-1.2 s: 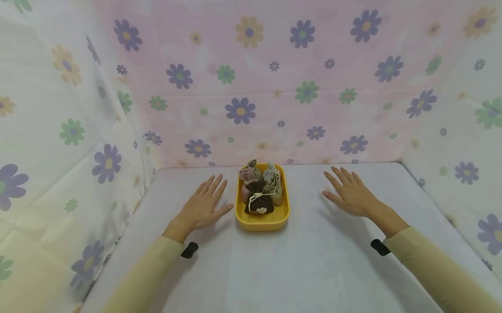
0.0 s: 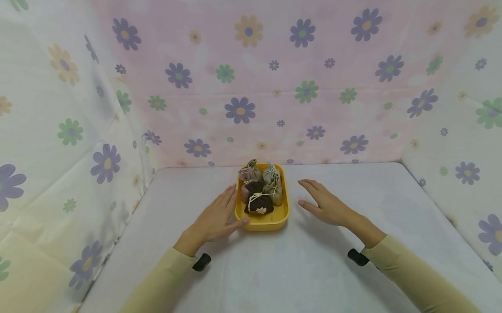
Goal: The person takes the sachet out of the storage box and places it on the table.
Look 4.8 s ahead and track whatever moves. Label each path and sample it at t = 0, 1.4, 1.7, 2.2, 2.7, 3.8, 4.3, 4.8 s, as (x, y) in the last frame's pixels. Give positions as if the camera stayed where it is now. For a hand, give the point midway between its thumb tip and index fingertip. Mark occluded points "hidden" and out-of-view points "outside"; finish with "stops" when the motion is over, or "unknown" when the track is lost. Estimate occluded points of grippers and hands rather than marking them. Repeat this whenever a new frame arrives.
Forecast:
dark brown drawstring sachet: (258, 201) (256, 203) (256, 204) (256, 203) (263, 194) (296, 182) (312, 176) (324, 171)
right hand: (292, 191) (252, 199) (252, 198) (255, 198) (263, 192) (295, 179) (311, 172) (326, 167)

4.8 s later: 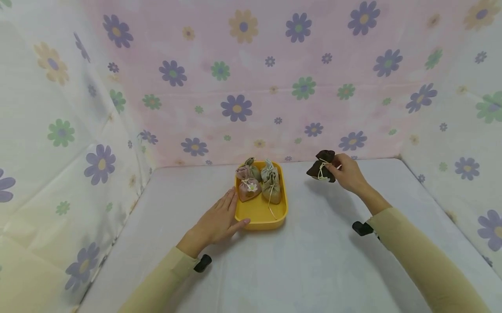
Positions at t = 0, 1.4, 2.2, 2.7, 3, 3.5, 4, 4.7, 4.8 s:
dark brown drawstring sachet: (322, 169) (336, 171) stops
right hand: (324, 165) (336, 166) (333, 170) (320, 177) (310, 180) (293, 182) (277, 183) (265, 186) (266, 186)

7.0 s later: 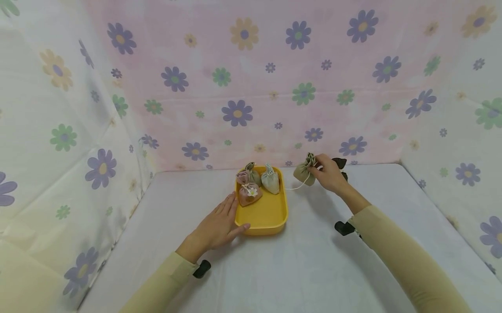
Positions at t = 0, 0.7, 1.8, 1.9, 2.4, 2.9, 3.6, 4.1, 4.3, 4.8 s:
right hand: (304, 165) (305, 168) (304, 172) (304, 172) (308, 175) (295, 180) (271, 176) (265, 174) stops

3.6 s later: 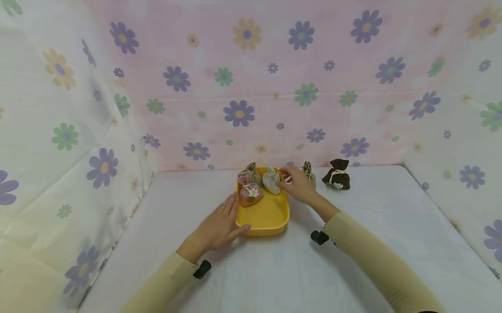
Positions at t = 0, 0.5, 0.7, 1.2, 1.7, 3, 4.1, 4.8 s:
off-white drawstring sachet: (271, 182) (272, 182) (271, 182) (271, 182) (272, 182) (293, 182) (316, 197) (314, 192)
right hand: (272, 177) (266, 174) (265, 175) (264, 176) (266, 176) (288, 181) (310, 189) (319, 190)

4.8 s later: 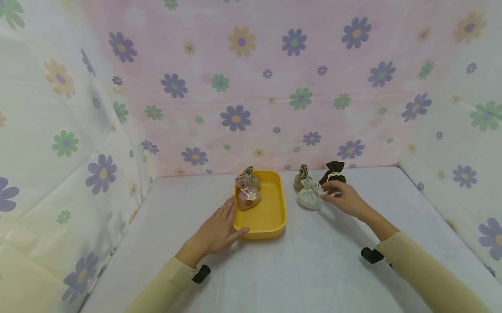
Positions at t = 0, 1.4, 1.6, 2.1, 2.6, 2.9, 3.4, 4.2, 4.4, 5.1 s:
pink drawstring sachet: (248, 196) (248, 196) (248, 196) (248, 196) (248, 196) (246, 195) (248, 195) (255, 190) (260, 190) (285, 200)
right hand: (315, 192) (267, 193) (260, 190) (251, 181) (243, 185) (240, 188) (239, 188) (251, 185) (255, 186) (281, 195)

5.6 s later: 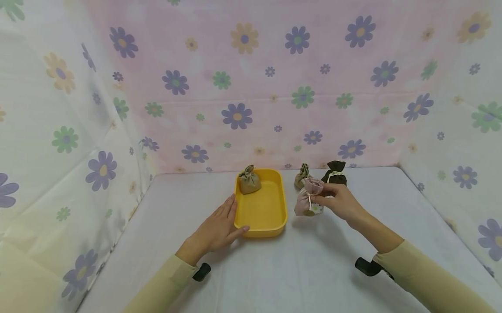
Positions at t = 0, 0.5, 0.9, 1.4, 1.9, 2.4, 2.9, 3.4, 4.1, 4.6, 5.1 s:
pink drawstring sachet: (309, 201) (331, 196) (338, 192) (332, 188) stops
right hand: (306, 196) (328, 193) (335, 186) (329, 183) (325, 183) (333, 186) (326, 191) (294, 188) (262, 179) (258, 167) (253, 167)

